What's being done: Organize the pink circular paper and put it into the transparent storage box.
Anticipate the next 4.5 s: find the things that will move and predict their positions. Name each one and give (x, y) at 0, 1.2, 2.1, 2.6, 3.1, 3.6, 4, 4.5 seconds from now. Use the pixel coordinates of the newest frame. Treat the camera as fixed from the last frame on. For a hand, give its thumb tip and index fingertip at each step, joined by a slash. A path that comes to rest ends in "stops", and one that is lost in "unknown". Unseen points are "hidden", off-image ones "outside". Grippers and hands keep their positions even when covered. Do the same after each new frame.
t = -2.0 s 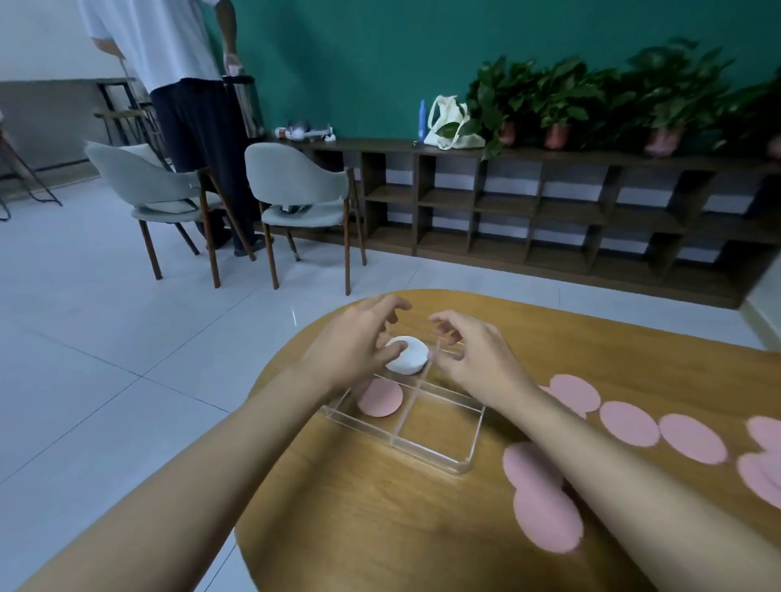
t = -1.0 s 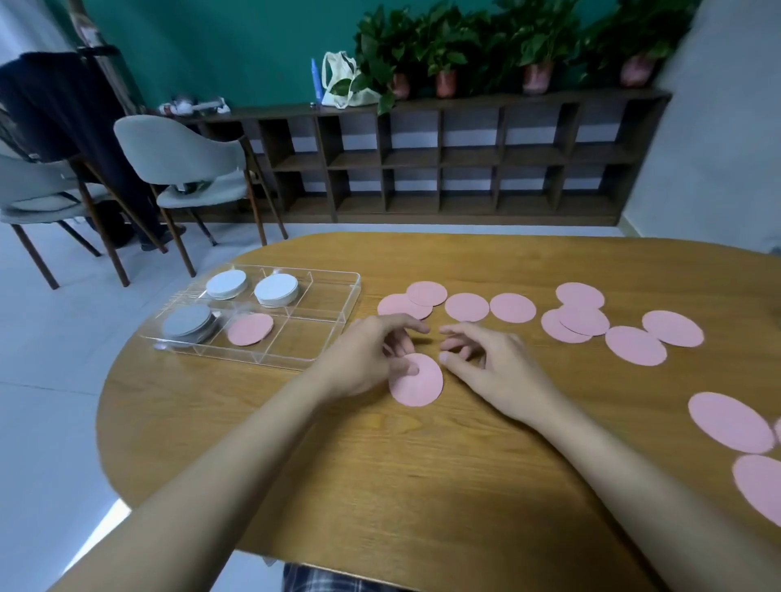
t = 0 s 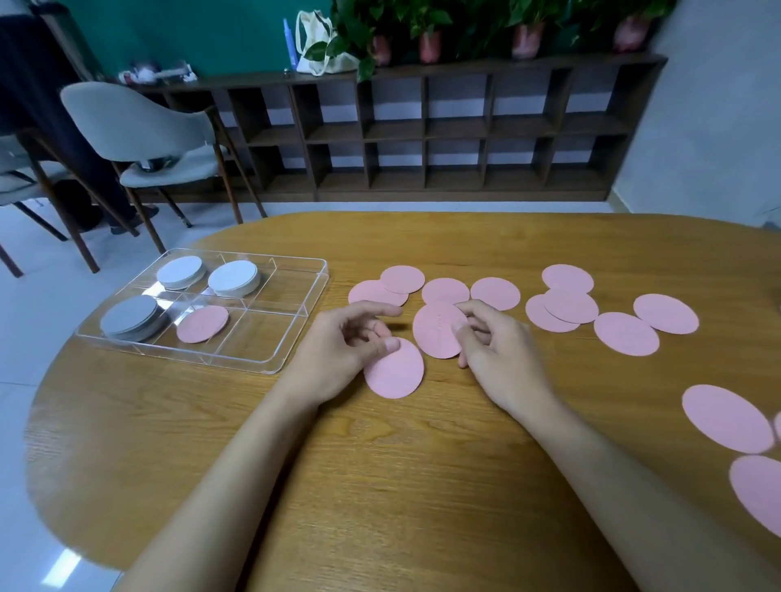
pink paper circle stack: (439, 330) (474, 309) (445, 322) (453, 322) (468, 309) (449, 324) (453, 324) (480, 311)
pink paper circle: (376, 294) (402, 305) (401, 314) (400, 319) (416, 318) (443, 321) hidden hidden
pink paper circle: (402, 278) (402, 278) (402, 278) (402, 278) (402, 278) (402, 278) (402, 278) (419, 300)
left hand: (392, 344)/(398, 316) (419, 320)/(418, 320) (423, 317)/(422, 301) (421, 336)/(401, 300) (407, 299)/(415, 272) (427, 317)/(422, 284) (432, 315)/(426, 290) (433, 308)/(425, 279)
right hand: (460, 322)/(444, 316) (490, 301)/(479, 297) (475, 306)/(455, 283) (471, 314)/(469, 268) (485, 306)/(485, 263) (481, 314)/(456, 285) (473, 318)/(456, 283) (498, 307)/(487, 275)

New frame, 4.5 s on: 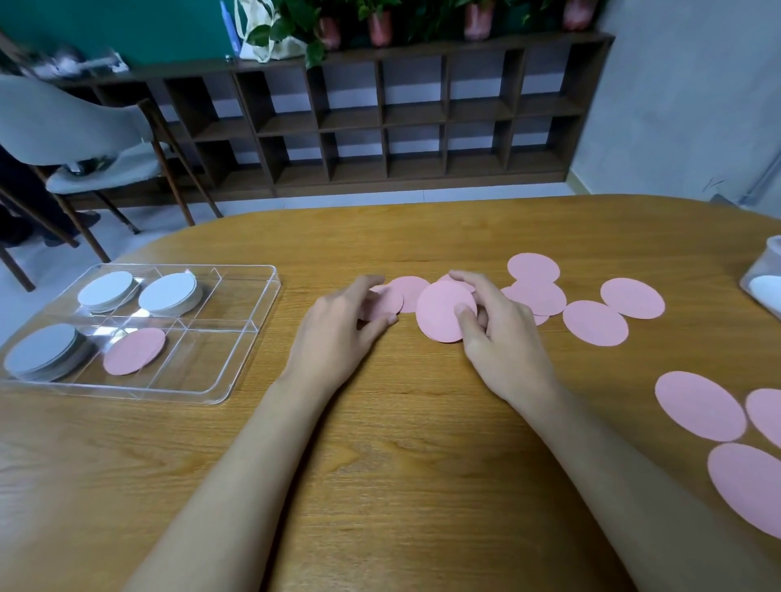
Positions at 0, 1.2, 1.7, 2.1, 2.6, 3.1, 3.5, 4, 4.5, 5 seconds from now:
pink paper circle stack: (445, 311) (427, 320) (458, 302) (452, 302) (427, 318) (490, 311) (550, 316) (549, 308) (528, 328) (527, 322)
pink paper circle: (382, 302) (425, 320) hidden hidden hidden hidden hidden hidden hidden hidden
pink paper circle: (409, 293) (409, 293) (398, 320) (405, 321) (422, 316) hidden hidden hidden hidden hidden
pink paper circle: (461, 286) (461, 286) (461, 286) (461, 286) (461, 286) (461, 286) (461, 286) (480, 299) (512, 310) (525, 322)
left hand: (395, 311)/(384, 281) (405, 309)/(399, 287) (415, 338)/(399, 281) (384, 299)/(393, 258) (414, 325)/(401, 281) (442, 331)/(433, 290) (483, 315)/(466, 263) (469, 298)/(486, 264) (496, 316)/(497, 293) (511, 323)/(509, 287)
right hand: (463, 306)/(450, 272) (449, 311)/(435, 275) (480, 299)/(472, 265) (475, 300)/(460, 265) (462, 306)/(433, 281) (511, 303)/(495, 261) (572, 311)/(557, 272) (574, 304)/(562, 270) (560, 312)/(534, 280) (548, 315)/(537, 270)

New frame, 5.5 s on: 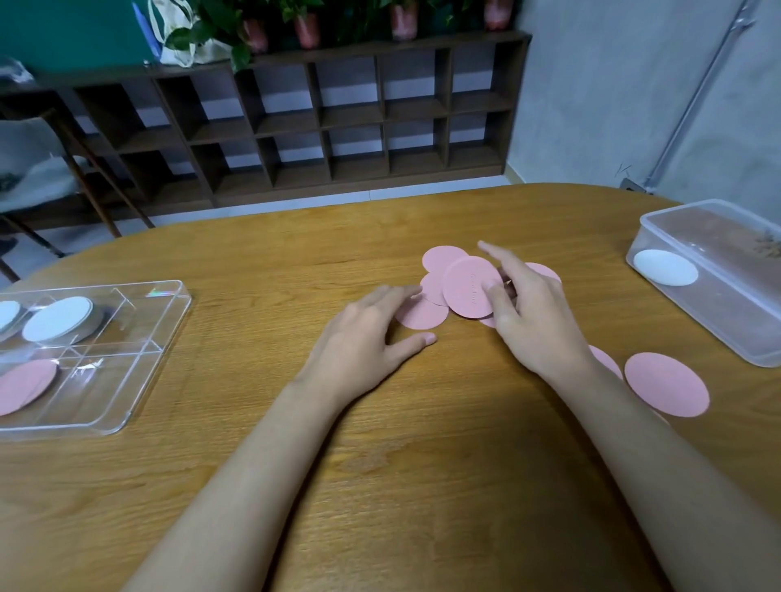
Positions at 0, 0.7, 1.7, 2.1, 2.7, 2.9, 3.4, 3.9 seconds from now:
pink paper circle stack: (471, 287) (459, 292) (427, 320) (517, 293) (525, 281) (523, 281) (501, 290) (495, 300)
pink paper circle: (433, 288) (433, 288) (433, 288) (433, 288) (463, 289) (462, 282) (492, 312) (498, 300)
left hand: (432, 334)/(420, 287) (405, 308)/(416, 285) (408, 301)/(399, 276) (435, 321)/(429, 278) (467, 294)/(457, 269) (457, 279)/(459, 252) (466, 298)/(465, 262) (475, 287)/(467, 272)
right hand: (493, 278)/(483, 240) (478, 285)/(467, 252) (441, 314)/(434, 274) (534, 288)/(516, 262) (541, 280)/(532, 252) (539, 280)/(530, 251) (525, 287)/(502, 260) (514, 292)/(505, 257)

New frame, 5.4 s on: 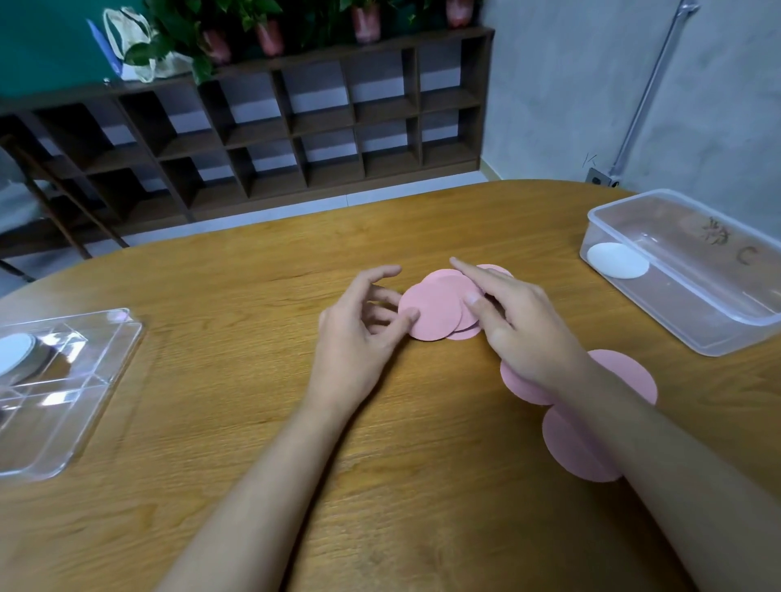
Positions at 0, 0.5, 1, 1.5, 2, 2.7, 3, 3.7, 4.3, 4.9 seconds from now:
pink paper circle stack: (454, 297) (459, 292) (482, 279) (457, 294) (450, 306) (549, 283) (546, 283) (523, 287) (501, 304) (530, 287)
pink paper circle: (430, 311) (459, 293) hidden hidden hidden hidden hidden hidden hidden hidden
pink paper circle: (465, 331) (465, 331) (459, 326) (445, 316) (450, 311) hidden hidden hidden hidden hidden
pink paper circle: (494, 271) (494, 271) (494, 271) (494, 271) (494, 271) (494, 271) (489, 290) (495, 307) (500, 306) hidden
left hand: (414, 312)/(399, 272) (447, 317)/(425, 273) (467, 337)/(461, 301) (424, 313)/(421, 271) (429, 307)/(423, 290) (497, 315)/(484, 262) (507, 305)/(492, 258) (479, 308)/(472, 267) (489, 308)/(475, 284) (549, 399)/(544, 320)
right hand: (473, 292)/(456, 257) (477, 285)/(470, 246) (501, 277)/(491, 241) (482, 293)/(454, 274) (457, 310)/(452, 257) (555, 289)/(552, 256) (551, 289)/(555, 236) (537, 288)/(528, 245) (514, 304)/(505, 254) (546, 288)/(539, 245)

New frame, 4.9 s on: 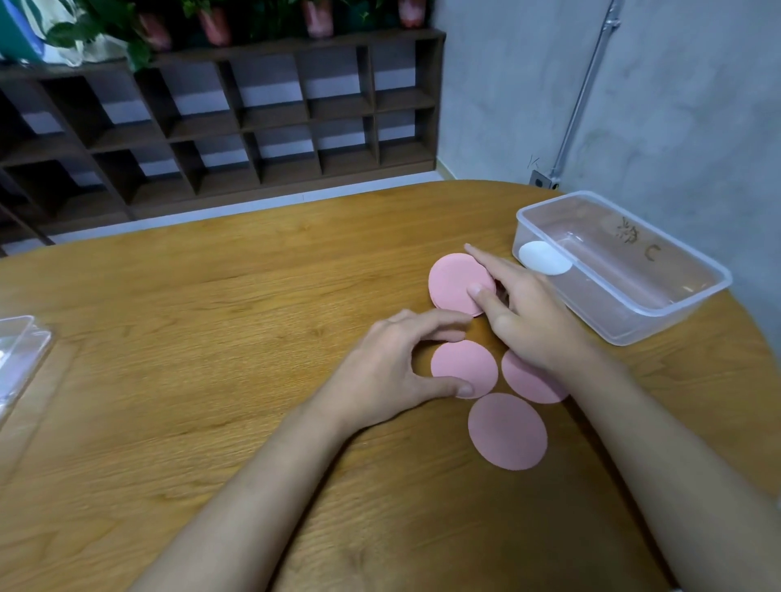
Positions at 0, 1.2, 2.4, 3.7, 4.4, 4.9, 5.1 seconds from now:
pink paper circle stack: (461, 284) (428, 303) (497, 305) (491, 296) (474, 307) (458, 317) (456, 318)
pink paper circle: (464, 369) (431, 310) hidden hidden hidden hidden hidden
pink paper circle: (508, 431) (508, 431) (470, 382) (492, 292) hidden hidden hidden
pink paper circle: (532, 378) (532, 378) (532, 378) (532, 378) (453, 331) (457, 332) hidden
left hand: (474, 393)/(472, 316) (421, 301)/(407, 270) (464, 388)/(480, 328) (503, 402)/(499, 343) (441, 327)/(438, 264) (450, 319)/(429, 281) (452, 320)/(427, 281)
right hand: (475, 286)/(469, 243) (444, 303)/(438, 248) (509, 308)/(503, 262) (508, 299)/(504, 253) (500, 306)/(483, 261) (494, 311)/(470, 267) (474, 328)/(474, 264)

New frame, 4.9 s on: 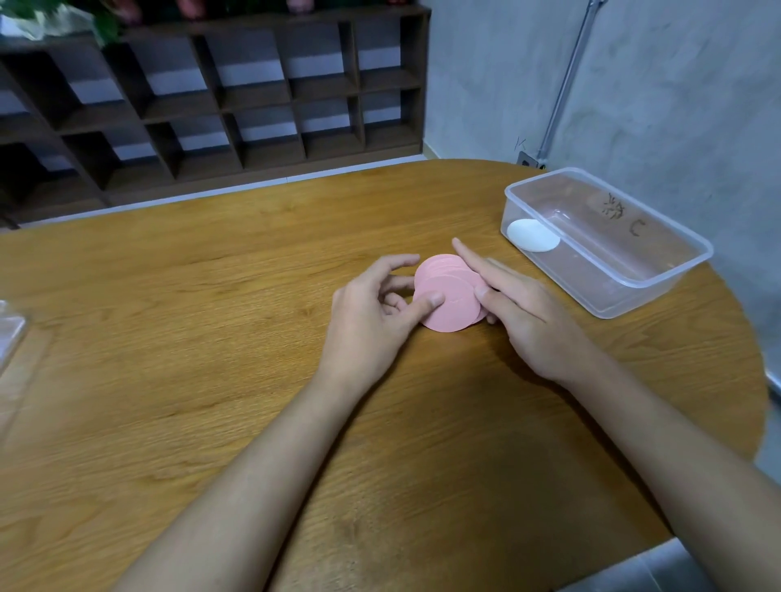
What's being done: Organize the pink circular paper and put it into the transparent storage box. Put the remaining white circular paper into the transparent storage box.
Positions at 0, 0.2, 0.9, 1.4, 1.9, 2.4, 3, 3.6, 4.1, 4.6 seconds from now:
pink paper circle stack: (448, 290) (445, 291) (447, 290) (355, 320) outside outside outside outside outside outside
left hand: (440, 295)/(418, 257) (442, 295)/(416, 257) (428, 296)/(414, 258) (337, 334)/(325, 308) outside outside outside outside outside (292, 302)/(273, 221)
right hand: (483, 286)/(459, 243) (464, 303)/(463, 239) (461, 298)/(454, 249) (371, 338)/(358, 294) outside outside outside outside outside (340, 256)/(337, 209)

